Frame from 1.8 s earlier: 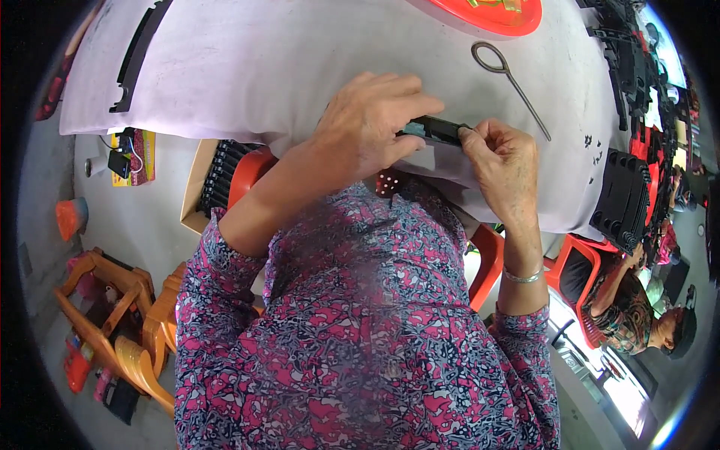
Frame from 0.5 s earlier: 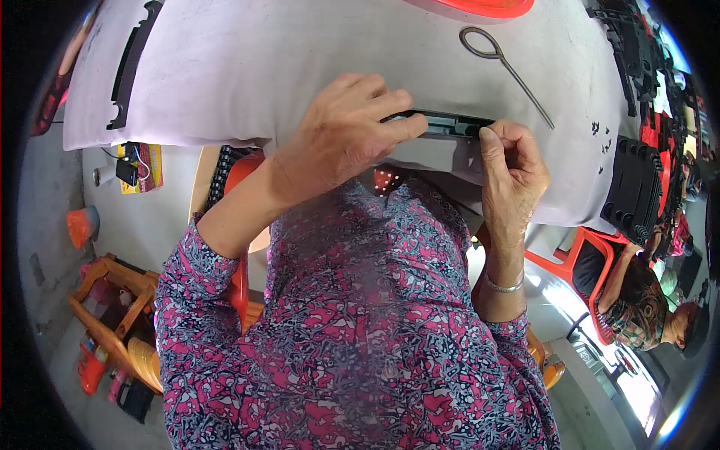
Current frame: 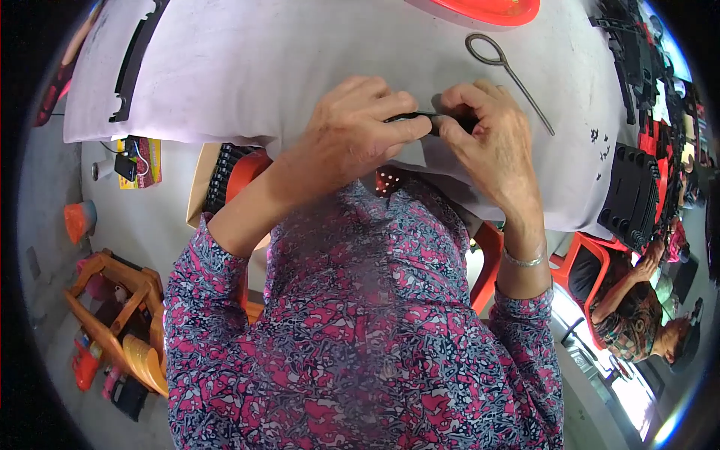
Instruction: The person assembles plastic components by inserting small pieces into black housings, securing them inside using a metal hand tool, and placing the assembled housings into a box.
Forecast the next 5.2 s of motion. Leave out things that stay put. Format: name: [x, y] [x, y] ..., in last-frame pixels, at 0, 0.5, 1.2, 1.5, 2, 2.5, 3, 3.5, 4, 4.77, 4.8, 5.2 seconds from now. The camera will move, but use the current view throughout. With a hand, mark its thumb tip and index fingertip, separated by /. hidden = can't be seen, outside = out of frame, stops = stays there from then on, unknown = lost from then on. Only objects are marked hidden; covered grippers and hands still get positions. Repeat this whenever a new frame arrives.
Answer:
long black plastic housing: [425, 121] [429, 123] [432, 124] [438, 124] [412, 112] [406, 103] [403, 104] [402, 102] [402, 103] [431, 111] [432, 113] [422, 117]
left hand: [402, 138]/[417, 126] [403, 140]/[416, 125] [402, 144]/[411, 128] [402, 139]/[416, 124] [366, 126]/[379, 110] [363, 120]/[376, 100] [362, 120]/[376, 100] [360, 117]/[376, 98] [363, 119]/[377, 99] [385, 131]/[396, 113] [393, 131]/[404, 113] [392, 112]/[403, 95]
right hand: [450, 121]/[452, 108] [442, 120]/[436, 107] [438, 121]/[434, 111] [441, 115]/[436, 106] [396, 109]/[393, 104] [387, 105]/[386, 98] [388, 102]/[385, 96] [387, 100]/[386, 94] [387, 100]/[386, 94] [401, 111]/[406, 102] [413, 112]/[417, 103] [426, 114]/[428, 106]

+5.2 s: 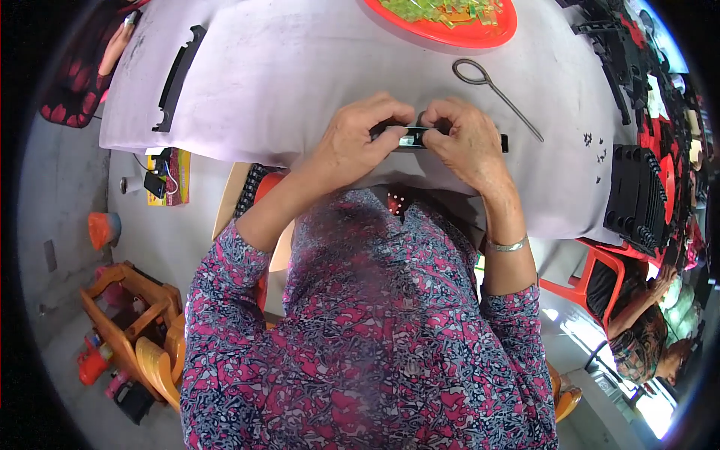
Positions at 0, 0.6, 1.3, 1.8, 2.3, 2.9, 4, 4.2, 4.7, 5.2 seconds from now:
metal rod tool with loop handle: [498, 93] [498, 93] [498, 93] [498, 93] [498, 93] [502, 96] [462, 84] [474, 87] [484, 101] [485, 96]
left hand: [399, 133]/[407, 118] [411, 132]/[420, 116] [406, 154]/[418, 140] [407, 156]/[419, 142] [400, 154]/[414, 141] [434, 138]/[441, 119] [418, 129]/[419, 115] [418, 127]/[419, 112] [418, 128]/[419, 114] [413, 130]/[415, 117]
right hand: [429, 135]/[430, 128] [435, 137]/[433, 127] [441, 136]/[438, 129] [438, 139]/[435, 130] [434, 136]/[433, 127] [516, 112]/[513, 101] [446, 80]/[457, 75] [454, 82]/[470, 82] [477, 84]/[483, 79] [476, 73]/[480, 73]

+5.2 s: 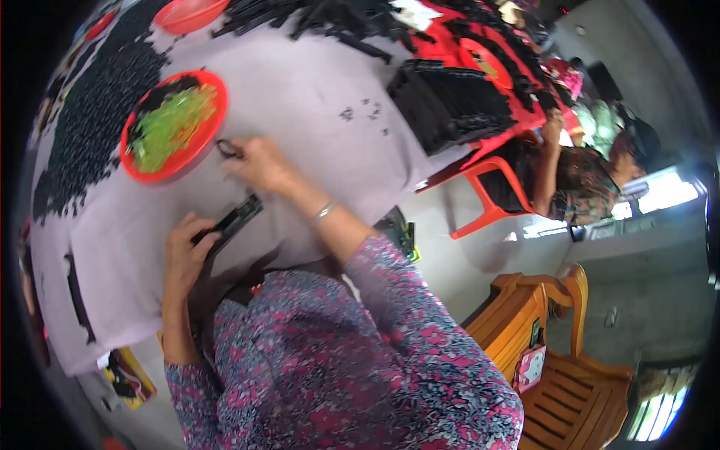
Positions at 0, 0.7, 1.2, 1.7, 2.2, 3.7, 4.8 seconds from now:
metal rod tool with loop handle: [252, 162] [236, 179] [216, 205] [202, 221] [236, 187] hidden [251, 179]
left hand: [215, 235]/[212, 224] [232, 229]/[229, 220] stops
right hand: [228, 157]/[236, 150] [245, 108]/[249, 162] [219, 141]/[234, 194] [192, 196]/[207, 219] [235, 128]/[252, 174] unknown

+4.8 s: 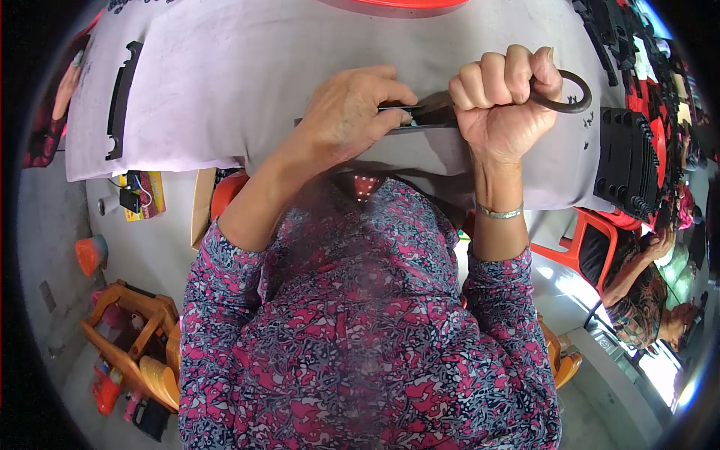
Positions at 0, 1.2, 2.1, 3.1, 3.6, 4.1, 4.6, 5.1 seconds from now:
long black plastic housing: [382, 117] [384, 117] [382, 107] [375, 73] [409, 84] [408, 115] [394, 114] [391, 114]
metal rod tool with loop handle: [497, 97] [488, 87] [600, 151] [559, 122] [571, 122] [561, 136] [510, 116] [507, 116]
left hand: [400, 115]/[405, 102] [400, 117]/[405, 104] [404, 128]/[429, 120] [368, 113]/[354, 63] [362, 103]/[376, 85] [369, 120]/[382, 107] [394, 133]/[403, 118] [403, 130]/[411, 118]
right hand: [550, 53]/[519, 99] [522, 42]/[500, 88] [655, 137]/[619, 163] [606, 108]/[567, 108] [615, 110]/[570, 119] [610, 106]/[572, 142] [562, 80]/[529, 120] [558, 81]/[525, 121]

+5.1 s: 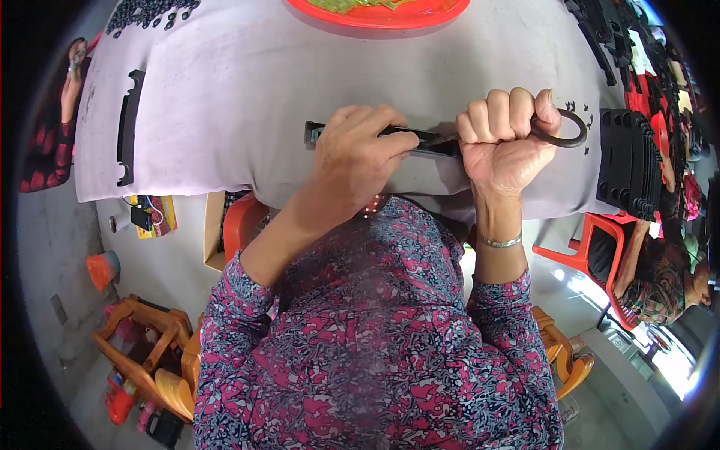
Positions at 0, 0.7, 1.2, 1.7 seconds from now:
metal rod tool with loop handle: [502, 133] [498, 125] [490, 118] [523, 95]
left hand: [402, 152]/[409, 139] [396, 155]/[406, 143] [399, 152]/[405, 142] [389, 153]/[397, 123]
right hand: [551, 93]/[520, 136] [534, 83]/[514, 127] [524, 78]/[506, 118] [514, 47]/[511, 75]

